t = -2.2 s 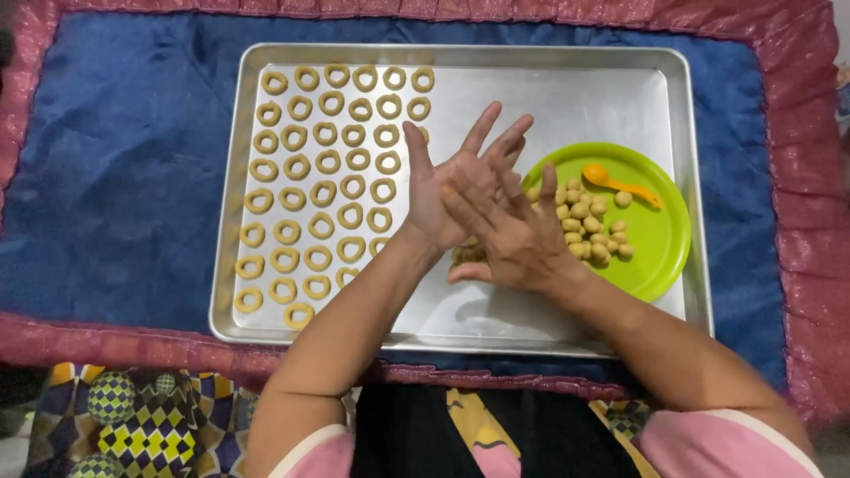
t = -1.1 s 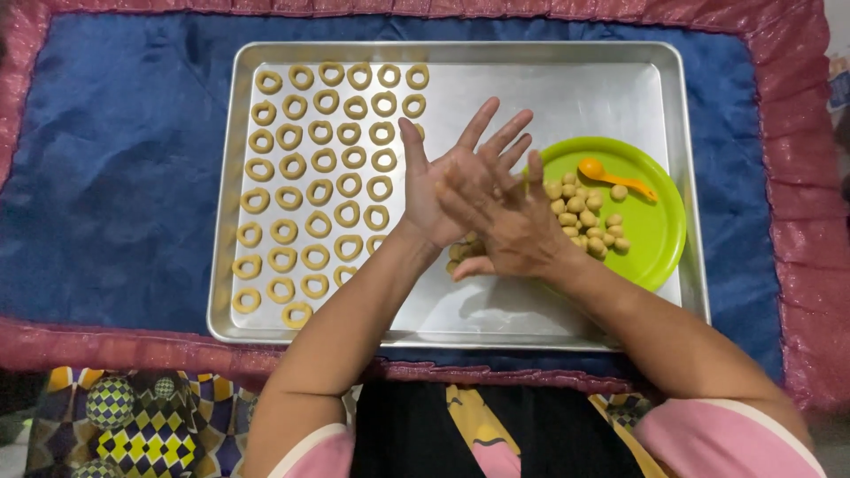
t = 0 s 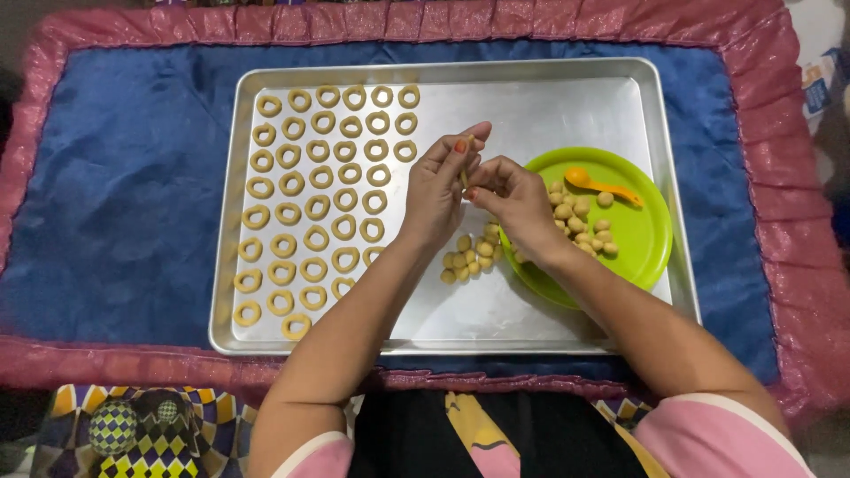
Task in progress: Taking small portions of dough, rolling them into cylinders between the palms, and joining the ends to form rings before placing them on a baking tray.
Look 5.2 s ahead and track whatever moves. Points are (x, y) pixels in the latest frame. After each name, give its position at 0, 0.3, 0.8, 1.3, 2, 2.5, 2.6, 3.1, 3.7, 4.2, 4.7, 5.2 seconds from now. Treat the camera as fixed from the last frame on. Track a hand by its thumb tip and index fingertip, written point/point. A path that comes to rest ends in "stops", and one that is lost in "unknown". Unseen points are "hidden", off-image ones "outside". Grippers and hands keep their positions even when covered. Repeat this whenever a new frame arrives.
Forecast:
small yellow dough piece: (465, 170) (469, 163) (488, 162) (491, 174) (453, 162) (389, 181) (388, 179) (389, 170) stops
left hand: (466, 141)/(478, 149) (467, 140)/(485, 145) (464, 144)/(464, 139) (483, 164)/(479, 156) (455, 150)/(455, 138) (391, 165)/(388, 162) (392, 165)/(388, 164) (386, 165)/(388, 159) (360, 120)/(348, 95) (394, 126)/(468, 103) (367, 144)/(452, 105) (371, 148)/(451, 111)
right hand: (464, 193)/(470, 182) (457, 195)/(471, 172) (493, 171)/(505, 151) (495, 164)/(503, 141) (467, 141)/(469, 135) (402, 162)/(412, 158) (403, 159)/(412, 159) (416, 154)/(414, 154) (459, 237)/(458, 234) (443, 240)/(447, 194) (430, 292)/(423, 210) (430, 302)/(424, 218)

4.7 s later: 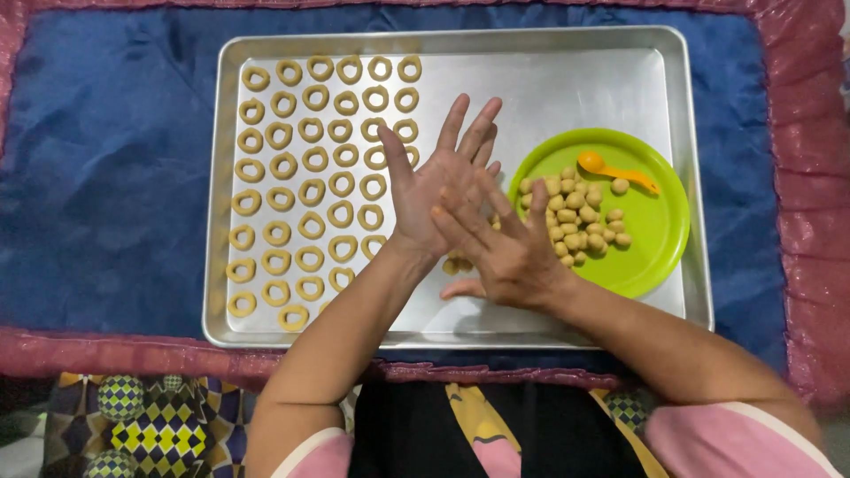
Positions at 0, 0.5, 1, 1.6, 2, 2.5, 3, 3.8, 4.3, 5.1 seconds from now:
small yellow dough piece: hidden hidden hidden hidden (460, 197) (454, 194) (434, 214) (433, 209) hidden hidden
left hand: (373, 134)/(466, 92) (377, 138)/(464, 97) (376, 134)/(467, 96) (385, 130)/(479, 105) (387, 134)/(483, 114) (386, 133)/(480, 116) (387, 131)/(486, 112) (389, 136)/(483, 114) (387, 132)/(491, 110) (393, 133)/(499, 114)
right hand: (438, 292)/(432, 206) (437, 302)/(433, 214) (441, 305)/(432, 216) (441, 278)/(443, 187) (444, 264)/(452, 168) (438, 260)/(443, 169) (447, 307)/(421, 224) (446, 294)/(425, 214) (451, 280)/(435, 196) (451, 280)/(439, 188)

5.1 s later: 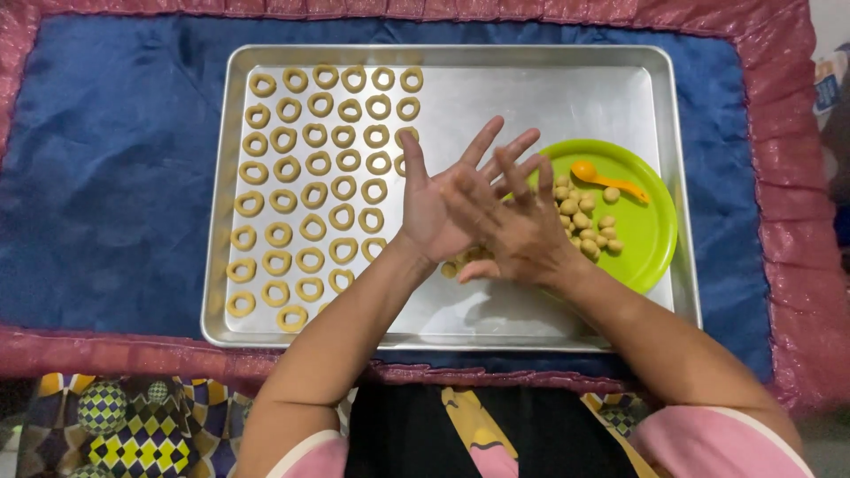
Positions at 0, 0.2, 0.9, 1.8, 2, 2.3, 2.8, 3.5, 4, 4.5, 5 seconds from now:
small yellow dough piece: hidden hidden (500, 178) (497, 179) (500, 179) (495, 179) (430, 173) (407, 186) (404, 186) (404, 187) (391, 197)
small yellow dough piece: hidden hidden (451, 252) (451, 252) (451, 252) (451, 252) (451, 252) (451, 252) (453, 248) (454, 245) (463, 179)
left hand: (396, 133)/(501, 116) (398, 136)/(501, 120) (500, 162)/(512, 170) (476, 152)/(476, 146) (483, 163)/(481, 155) (492, 171)/(489, 162) (424, 168)/(424, 159) (398, 181)/(399, 168) (391, 191)/(397, 188) (392, 185)/(399, 180) (392, 120)/(469, 92)
right hand: (451, 280)/(441, 188) (457, 275)/(446, 188) (514, 158)/(516, 135) (497, 189)/(497, 163) (499, 183)/(500, 161) (498, 176)/(501, 158) (437, 162)/(436, 158) (419, 170)/(425, 177) (445, 246)/(449, 241) (458, 251)/(453, 238) (452, 241)/(468, 157)

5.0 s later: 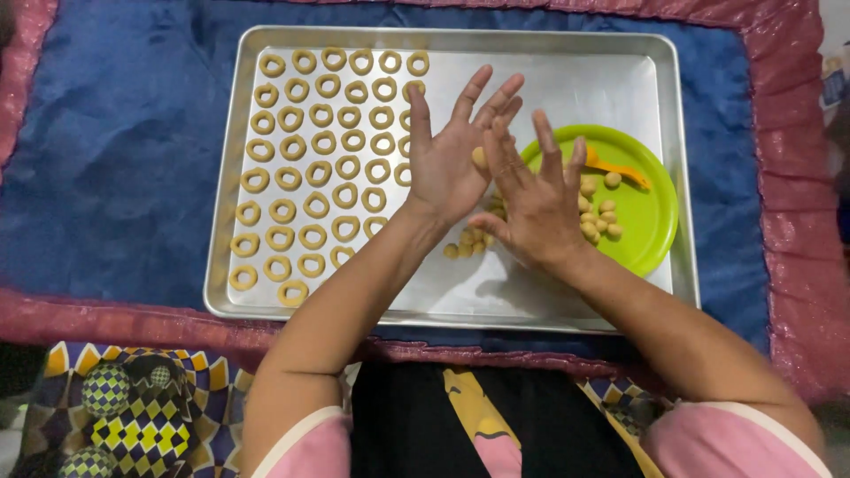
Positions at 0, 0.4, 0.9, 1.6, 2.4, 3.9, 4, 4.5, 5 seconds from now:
small yellow dough piece: (479, 157) (455, 177) (450, 187) (478, 165) (468, 174) (474, 177) (475, 177) (481, 180) (487, 182)
left hand: (410, 94)/(489, 69) (395, 109)/(485, 75) (399, 112)/(492, 80) (405, 111)/(506, 89) (409, 109)/(513, 92) (409, 114)/(510, 100) (413, 117)/(507, 104) (410, 117)/(507, 101) (422, 117)/(522, 100)
right hand: (465, 221)/(486, 136) (435, 274)/(441, 192) (445, 280)/(443, 190) (448, 227)/(473, 135) (459, 253)/(467, 158) (463, 253)/(471, 151) (453, 283)/(446, 191) (447, 279)/(445, 183) (482, 199)/(491, 135)

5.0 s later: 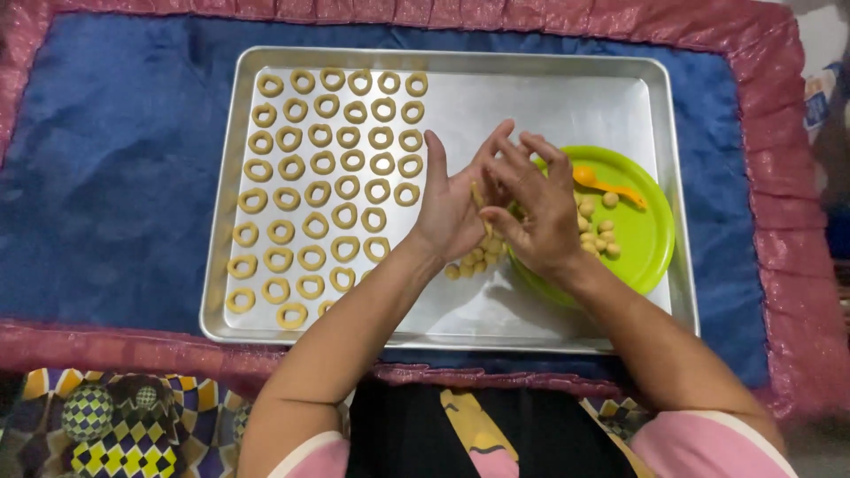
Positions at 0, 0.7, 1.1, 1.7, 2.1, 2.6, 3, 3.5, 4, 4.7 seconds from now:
small yellow dough piece: (479, 202) (477, 158) (502, 168) (503, 183) (476, 187) (414, 218) (417, 215) (410, 219) (402, 224) (402, 224)
small yellow dough piece: (452, 271) (452, 271) (452, 271) (452, 271) (452, 271) (452, 271) (452, 271) (458, 233) (465, 193) hidden
left hand: (414, 140)/(510, 122) (469, 128)/(488, 143) (488, 149)/(488, 130) (505, 175)/(502, 169) (468, 190)/(472, 169) (407, 215)/(405, 203) (403, 207)/(403, 195) (460, 126)/(472, 128) (405, 126)/(494, 96) (399, 135)/(488, 103)
right hand: (475, 217)/(482, 156) (483, 192)/(497, 177) (526, 166)/(527, 153) (508, 174)/(506, 166) (487, 179)/(481, 169) (415, 209)/(421, 204) (420, 198)/(421, 197) (452, 251)/(452, 249) (440, 287)/(444, 202) (450, 276)/(456, 189)

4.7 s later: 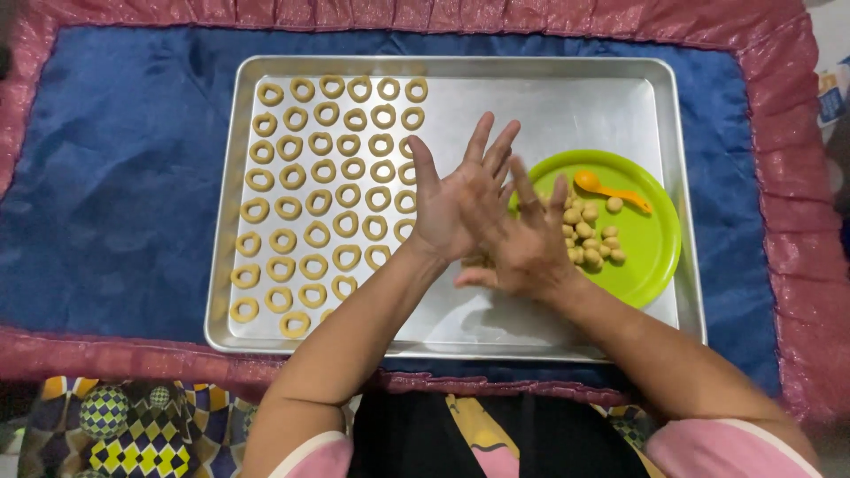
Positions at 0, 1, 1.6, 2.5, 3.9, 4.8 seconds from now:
small yellow dough piece: hidden (451, 205) (465, 192) (482, 202) (466, 197) (506, 164)
left hand: (401, 141)/(490, 109) (400, 141)/(492, 115) (408, 135)/(503, 115) (407, 135)/(510, 117) (412, 136)/(511, 118) (509, 150)/(526, 155)
right hand: (451, 280)/(457, 194) (444, 296)/(443, 210) (458, 273)/(462, 180) (463, 262)/(469, 167) (459, 272)/(461, 176) (494, 196)/(503, 184)

